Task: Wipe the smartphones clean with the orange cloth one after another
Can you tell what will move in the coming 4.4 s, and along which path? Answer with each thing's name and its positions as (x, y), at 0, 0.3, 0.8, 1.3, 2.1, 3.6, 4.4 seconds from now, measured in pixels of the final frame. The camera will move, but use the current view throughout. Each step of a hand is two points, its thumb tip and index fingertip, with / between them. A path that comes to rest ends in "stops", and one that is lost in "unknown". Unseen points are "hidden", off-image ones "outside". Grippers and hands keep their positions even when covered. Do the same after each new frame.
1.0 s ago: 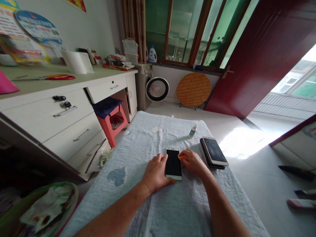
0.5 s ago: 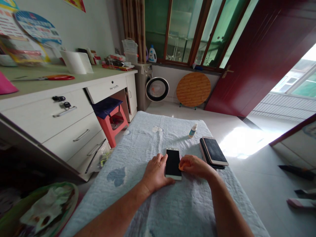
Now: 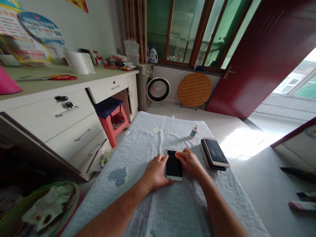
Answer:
orange cloth: (177, 155) (177, 169) (176, 161) (168, 158) (168, 175) (168, 167) (182, 179)
right hand: (178, 157)/(176, 160) (180, 171)/(175, 173) (179, 163)/(175, 164) (171, 161)/(169, 163) (171, 176)/(167, 180) (170, 168)/(168, 172) (186, 179)/(183, 181)

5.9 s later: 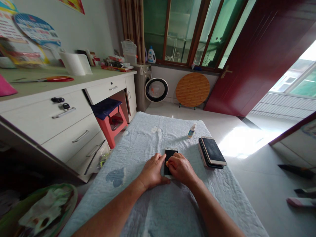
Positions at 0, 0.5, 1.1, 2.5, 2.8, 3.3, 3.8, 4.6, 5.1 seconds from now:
orange cloth: (168, 163) (167, 165) (175, 153) (176, 150) (173, 148) (168, 148) (176, 149) (167, 149) (171, 148)
right hand: (170, 164)/(170, 167) (170, 165)/(169, 169) (177, 154)/(174, 155) (176, 153)/(174, 150) (173, 153)/(170, 149) (168, 153)/(166, 151) (177, 151)/(175, 152) (168, 154)/(164, 151) (171, 153)/(169, 151)

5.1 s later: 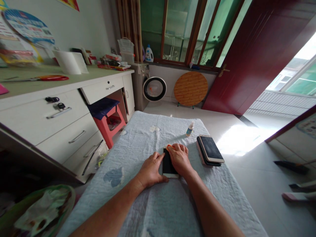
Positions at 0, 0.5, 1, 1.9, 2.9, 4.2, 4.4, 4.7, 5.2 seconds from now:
orange cloth: (169, 147) (174, 148) (174, 149) (165, 150) (166, 147) (179, 151) (178, 150) (174, 150) (167, 151)
left hand: (167, 182)/(166, 156) (167, 182)/(166, 154) (167, 182)/(167, 155) (167, 182)/(166, 156) (167, 182)/(167, 158) (174, 181)/(169, 159) (173, 180)/(169, 159) (174, 180)/(169, 159) (175, 180)/(169, 162)
right hand: (170, 151)/(167, 150) (176, 151)/(173, 151) (177, 151)/(173, 151) (168, 153)/(164, 151) (168, 152)/(164, 149) (182, 154)/(177, 153) (181, 152)/(175, 151) (177, 153)/(171, 152) (171, 154)/(165, 154)

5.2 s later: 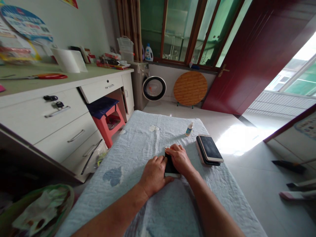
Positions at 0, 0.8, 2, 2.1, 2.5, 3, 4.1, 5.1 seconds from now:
orange cloth: (167, 151) (166, 156) (178, 154) (179, 158) (181, 171) (176, 172) (169, 154) (179, 150)
left hand: (174, 180)/(169, 161) (174, 180)/(170, 161) (174, 178)/(169, 163) (174, 178)/(169, 162) (173, 179)/(168, 162) (175, 177)/(168, 164) (173, 177)/(167, 151) (173, 178)/(169, 159)
right hand: (171, 153)/(165, 153) (170, 156)/(163, 157) (181, 156)/(176, 157) (183, 159)/(176, 159) (186, 172)/(180, 174) (180, 174)/(175, 178) (170, 156)/(168, 160) (181, 150)/(177, 150)

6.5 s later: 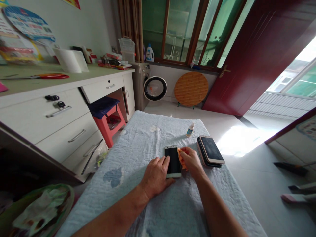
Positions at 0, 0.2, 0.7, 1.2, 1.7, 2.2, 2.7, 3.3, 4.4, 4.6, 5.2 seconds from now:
orange cloth: (182, 159) (180, 157) (177, 156) (174, 157) (172, 153) (180, 150) (177, 151) (175, 151) (171, 148) (168, 151) (168, 148)
left hand: (174, 180)/(170, 159) (172, 176)/(170, 162) (173, 174)/(172, 157) (172, 170)/(171, 164) (168, 169)/(167, 170) (166, 168)/(169, 154) (172, 178)/(168, 155) (172, 180)/(170, 162) (174, 181)/(173, 166) stops
right hand: (180, 151)/(178, 153) (178, 150)/(176, 151) (176, 151)/(174, 149) (172, 159)/(169, 159) (174, 154)/(170, 153) (181, 148)/(178, 147) (178, 152)/(175, 151) (177, 153)/(173, 153) (170, 151)/(168, 150) (167, 153)/(164, 154) (167, 151)/(166, 151)

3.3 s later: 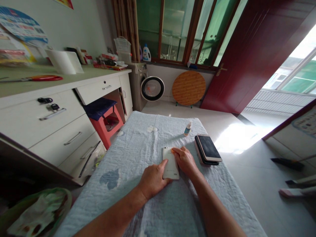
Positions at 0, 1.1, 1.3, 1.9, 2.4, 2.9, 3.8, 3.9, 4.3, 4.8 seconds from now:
orange cloth: (173, 151) (168, 148) (165, 151) (166, 148) (171, 150) (172, 150) (174, 150) (175, 150) (169, 146) (165, 149)
right hand: (175, 152)/(171, 153) (168, 150)/(165, 150) (165, 153)/(162, 154) (165, 151)/(163, 150) (171, 152)/(168, 153) (173, 152)/(169, 152) (176, 152)/(173, 152) (177, 152)/(174, 152) (168, 150)/(166, 149) (165, 153)/(161, 151)

